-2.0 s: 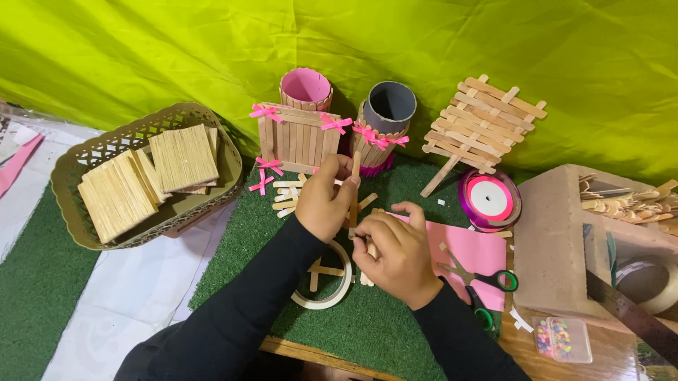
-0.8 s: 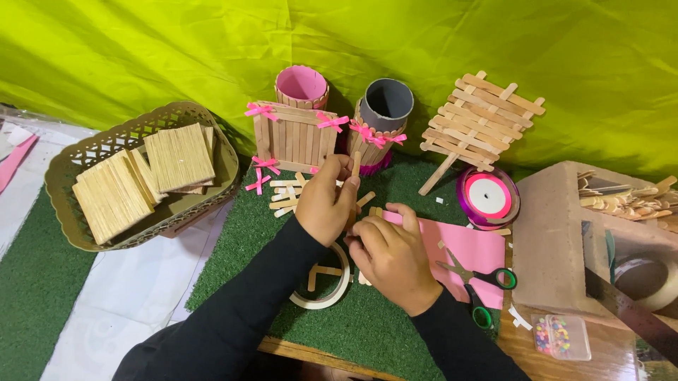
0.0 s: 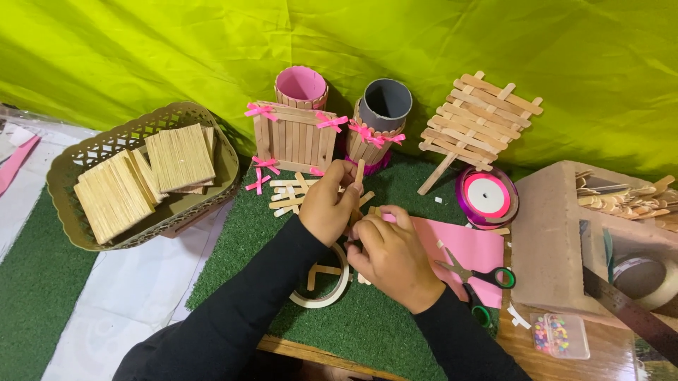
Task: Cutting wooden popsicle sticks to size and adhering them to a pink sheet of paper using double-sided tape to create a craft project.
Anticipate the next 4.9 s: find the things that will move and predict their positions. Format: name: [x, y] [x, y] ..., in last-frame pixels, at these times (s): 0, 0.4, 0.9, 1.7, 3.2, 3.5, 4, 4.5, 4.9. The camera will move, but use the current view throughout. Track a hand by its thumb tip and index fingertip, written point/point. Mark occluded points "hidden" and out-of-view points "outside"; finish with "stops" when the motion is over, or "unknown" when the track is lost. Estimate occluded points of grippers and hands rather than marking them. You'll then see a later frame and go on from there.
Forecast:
left hand: [355, 182]/[356, 179] [353, 178]/[354, 176] [364, 188]/[363, 185] [349, 179]/[352, 175] [343, 174]/[344, 170] [345, 175]/[346, 172] [344, 177]/[345, 172] [345, 180]/[347, 176] [344, 173]/[344, 167]
right hand: [352, 240]/[356, 236] [363, 241]/[363, 236] [360, 235]/[362, 242] [364, 233]/[363, 234] [368, 228]/[370, 224] [366, 230]/[368, 227] [364, 232]/[364, 230] [362, 233]/[364, 234] [379, 223]/[379, 222]

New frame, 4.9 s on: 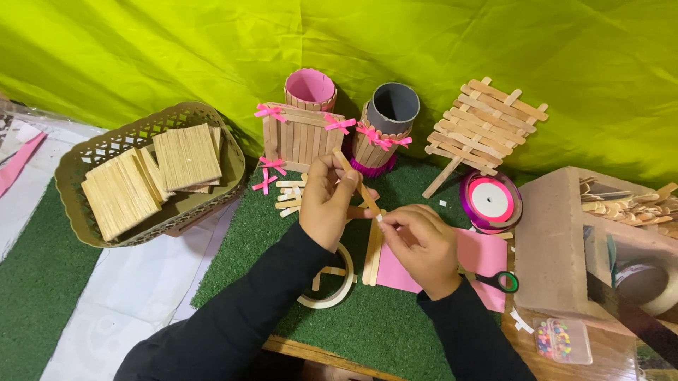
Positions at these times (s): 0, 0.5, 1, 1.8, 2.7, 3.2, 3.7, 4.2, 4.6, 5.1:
wooden popsicle stick: [358, 184] [370, 192] [376, 201] [367, 191] [366, 168] [389, 200] [415, 215] [391, 245] [385, 250] [383, 251]
left hand: [349, 172]/[350, 166] [370, 192]/[362, 177] [373, 202]/[370, 186] [366, 190]/[360, 175] [365, 174]/[360, 153] [387, 205]/[383, 195] [382, 226]/[386, 213] [366, 260]/[373, 221] stops
right hand: [384, 222]/[384, 221] [387, 224]/[385, 227] [379, 233]/[382, 237] [388, 240]/[385, 246] [380, 248]/[384, 263] [395, 224]/[400, 215] [410, 229]/[420, 213] [392, 256]/[398, 244] [390, 262]/[391, 247] [390, 261]/[389, 248]

